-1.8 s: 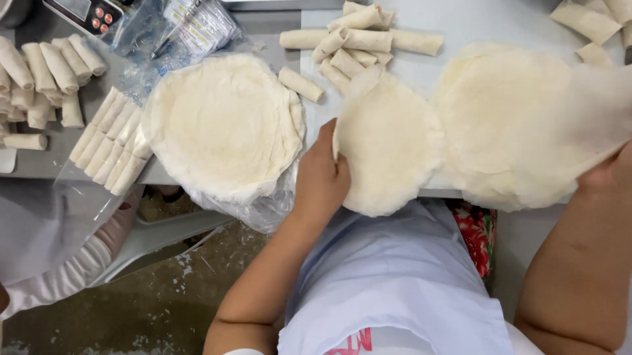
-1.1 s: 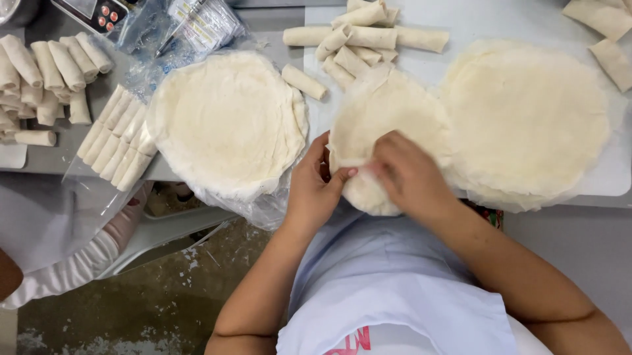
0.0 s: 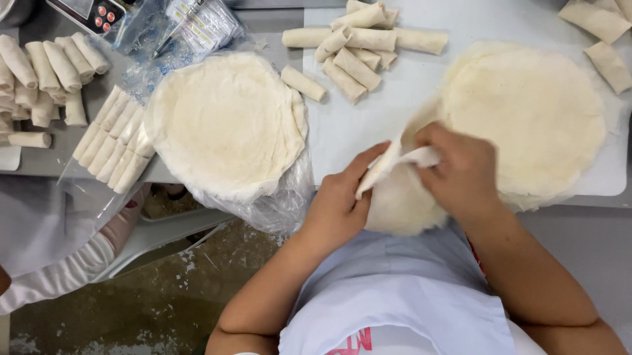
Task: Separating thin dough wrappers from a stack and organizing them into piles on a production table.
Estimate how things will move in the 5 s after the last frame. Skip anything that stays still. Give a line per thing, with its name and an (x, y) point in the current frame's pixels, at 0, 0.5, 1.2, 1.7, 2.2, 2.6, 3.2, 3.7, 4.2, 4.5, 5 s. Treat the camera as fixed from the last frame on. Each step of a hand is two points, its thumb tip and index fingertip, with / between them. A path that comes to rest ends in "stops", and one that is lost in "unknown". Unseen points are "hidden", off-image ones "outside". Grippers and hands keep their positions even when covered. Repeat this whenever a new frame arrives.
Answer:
small stack of dough wrappers: (400, 187) (412, 197) (378, 131) (390, 126) (387, 123) (388, 125) (390, 154) (395, 185) (413, 183) (392, 130) (383, 129)
thin round dough wrapper: (413, 163) (479, 153) (523, 124) (523, 124) (523, 124) (523, 124) (523, 124) (523, 124) (523, 124) (523, 124) hidden
thin round dough wrapper: hidden hidden hidden hidden (385, 123) (382, 125) (375, 149) (387, 159) (448, 143) (604, 125) (523, 123)
left hand: (367, 185)/(385, 145) (370, 163)/(378, 143) (333, 184)/(323, 153) (359, 181)/(344, 148) (343, 152)/(337, 138) (333, 155)/(329, 131) (331, 177)/(344, 135) (354, 166)/(366, 142) (358, 159)/(372, 145) (351, 134)/(344, 131) (344, 174)/(337, 149)
right hand: (415, 164)/(417, 145) (544, 105)/(568, 116) (400, 173)/(405, 160) (357, 168)/(361, 172) (347, 166)/(352, 165) (352, 142)/(352, 145) (386, 136)/(397, 144) (391, 135)/(402, 140) (504, 113)/(516, 121) outside/(631, 60) (397, 158)/(403, 155)

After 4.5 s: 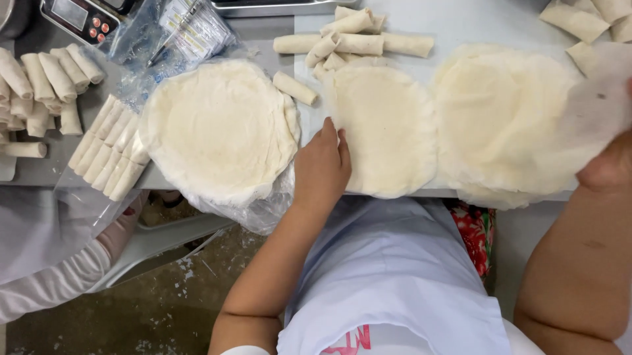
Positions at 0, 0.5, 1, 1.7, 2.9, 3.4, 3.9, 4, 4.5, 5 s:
small stack of dough wrappers: (381, 130) (372, 130) (376, 125) (374, 160) (376, 178) (384, 133) (375, 129) (371, 129) (372, 125) (365, 133)
thin round dough wrapper: (585, 118) (506, 119) (506, 119) (506, 119) (506, 119) (506, 119) (506, 119) hidden hidden hidden
thin round dough wrapper: hidden hidden (363, 157) (363, 153) (371, 158) (489, 130) (554, 111) (509, 123) (503, 124) (503, 124)
left hand: (341, 135)/(334, 133) (336, 175)/(328, 150) (336, 184)/(334, 151) (335, 173)/(328, 142) (338, 162)/(343, 169) (331, 127)/(337, 120) (312, 149)/(325, 136) (317, 172)/(319, 151) (353, 183)/(345, 173) (309, 175)/(310, 156)
right hand: outside/(607, 55) (385, 158)/(392, 154) (371, 148)/(375, 143) (368, 152)/(372, 144) (399, 120)/(403, 126) (544, 106)/(577, 107) (598, 92)/(597, 66) (589, 86)/(610, 74) (354, 188)/(361, 174) (386, 186)/(385, 177)

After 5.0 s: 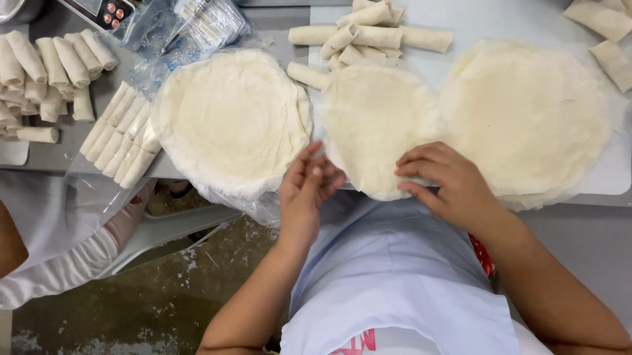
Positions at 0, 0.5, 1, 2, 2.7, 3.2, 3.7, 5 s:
small stack of dough wrappers: (379, 128) (378, 125) (380, 131) (385, 143) (394, 180) (422, 190) (397, 123) (392, 127)
thin round dough wrapper: hidden hidden (381, 132) (385, 156) (387, 171) (446, 145) hidden (525, 120)
left hand: (319, 170)/(321, 150) (380, 198)/(355, 174) (379, 198)/(358, 170) (350, 193)/(348, 158) (344, 164)/(357, 175) (381, 173)/(387, 159) (343, 123)/(337, 106) (377, 203)/(358, 159)
right hand: (398, 183)/(397, 174) (383, 197)/(389, 191) (391, 195)/(397, 191) (373, 174)/(378, 169) (387, 143)/(399, 136) (477, 116)/(498, 133) unknown

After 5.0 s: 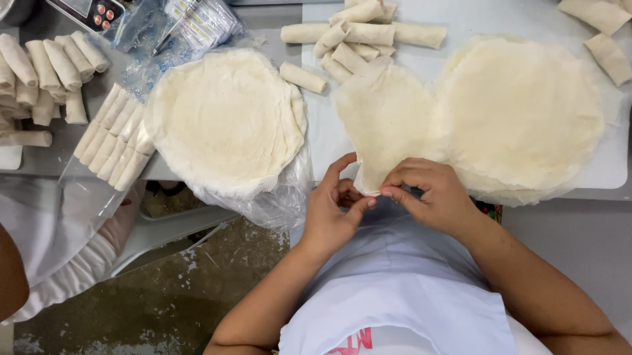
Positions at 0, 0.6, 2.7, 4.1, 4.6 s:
small stack of dough wrappers: (387, 123) (382, 126) (392, 122) (403, 118) (398, 123)
thin round dough wrapper: (387, 123) (381, 142) (539, 102) (522, 115) (522, 115)
thin round dough wrapper: hidden hidden hidden (401, 122) (395, 141)
left hand: (373, 200)/(353, 156) (357, 191)/(349, 158) (332, 139)/(345, 136) (357, 169)/(360, 151) (353, 167)/(356, 152)
right hand: (380, 192)/(383, 197) (385, 170)/(385, 169) (630, 50)/outside (368, 161)/(378, 166) (370, 158)/(374, 151)

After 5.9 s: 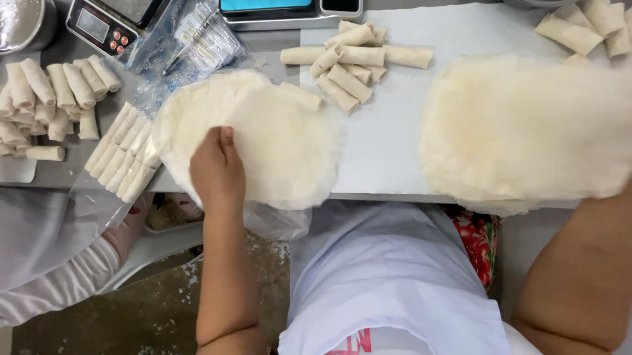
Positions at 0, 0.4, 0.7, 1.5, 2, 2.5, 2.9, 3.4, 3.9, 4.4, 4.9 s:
small stack of dough wrappers: (276, 143) (260, 148) stops
thin round dough wrapper: (548, 128) (485, 131) stops
thin round dough wrapper: hidden (367, 128) (365, 132) (365, 133) (365, 133) (359, 140) (359, 147) (369, 163) (372, 174) (390, 170) (547, 134)
thin speckled dough wrapper: hidden hidden hidden hidden hidden hidden hidden hidden hidden (363, 166) (297, 168)
left hand: (235, 129)/(233, 144) (337, 179)/(345, 154) (337, 186)/(342, 171) (346, 195)/(343, 176) (339, 196)/(340, 178) (350, 178)/(343, 172) (347, 177)/(342, 170) (343, 177)/(342, 158) (337, 177)/(343, 158) (358, 163)/(364, 147) (277, 146)/(286, 134)
right hand: (611, 116)/(589, 125) (365, 175)/(365, 167) (359, 189)/(358, 184) (359, 184)/(362, 182) (363, 179)/(374, 184) (362, 175)/(363, 175) (363, 171)/(361, 171) (369, 164)/(368, 159) (383, 155)/(394, 148) (384, 150)/(402, 144) (597, 94)/(578, 74)

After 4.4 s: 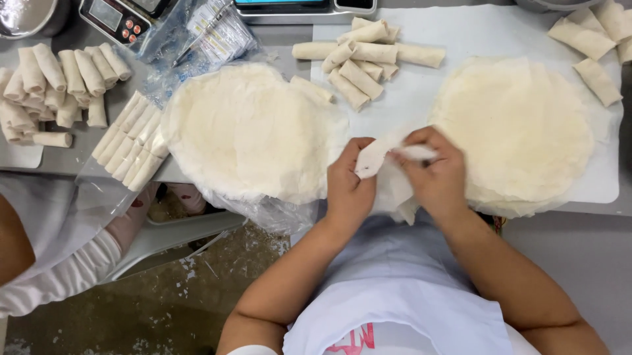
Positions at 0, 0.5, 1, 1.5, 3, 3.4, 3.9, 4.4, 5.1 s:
small stack of dough wrappers: (286, 140) (286, 140) (286, 140) (285, 146) (308, 163) (333, 186) (339, 194) (360, 202) (320, 186)
thin round dough wrapper: (400, 168) (559, 137) (497, 115) hidden hidden hidden hidden hidden hidden
thin speckled dough wrapper: (373, 163) (308, 161) (426, 221) (481, 135) stops
thin round dough wrapper: hidden hidden hidden hidden hidden (338, 172) (346, 190) (377, 172) (541, 130)
left hand: (367, 160)/(375, 145) (288, 140)/(297, 129) (426, 234)/(437, 204) (284, 203)/(294, 214) (323, 195)/(305, 166) (305, 183)/(309, 179) (328, 183)/(319, 177) (327, 183)/(331, 178) (297, 161)/(316, 160)
right hand: (395, 148)/(413, 143) (612, 98)/(592, 78) (496, 180)/(503, 115) (379, 158)/(388, 137) (335, 180)/(328, 176) (345, 167)/(352, 165) (346, 186)/(352, 164) (380, 166)/(387, 156) (587, 105)/(558, 62)

